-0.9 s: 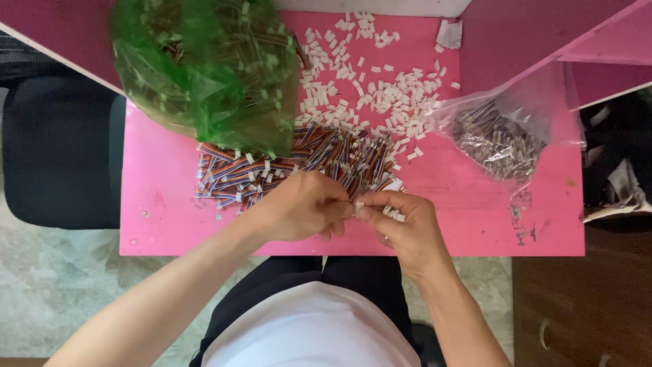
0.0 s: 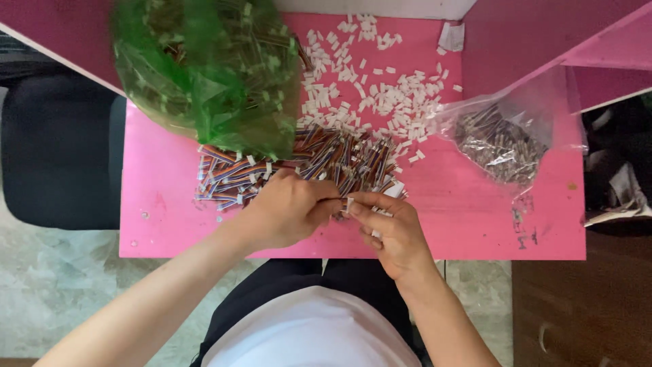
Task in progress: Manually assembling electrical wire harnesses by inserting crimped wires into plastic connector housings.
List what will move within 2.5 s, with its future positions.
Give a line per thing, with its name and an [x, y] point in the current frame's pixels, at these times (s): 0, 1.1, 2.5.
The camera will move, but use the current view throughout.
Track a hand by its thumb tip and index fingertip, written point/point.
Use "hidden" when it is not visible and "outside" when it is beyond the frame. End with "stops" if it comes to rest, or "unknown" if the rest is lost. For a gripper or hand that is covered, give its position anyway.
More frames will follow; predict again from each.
handful of white connector housings: [379, 224] [376, 229] [401, 225]
short multicolored ribbon wire: hidden [344, 198] [367, 210]
left hand: [336, 207]/[336, 208] [344, 190]/[334, 189] [369, 223]/[374, 229]
right hand: [355, 210]/[351, 201] [359, 207]/[354, 208] [389, 202]/[373, 194]

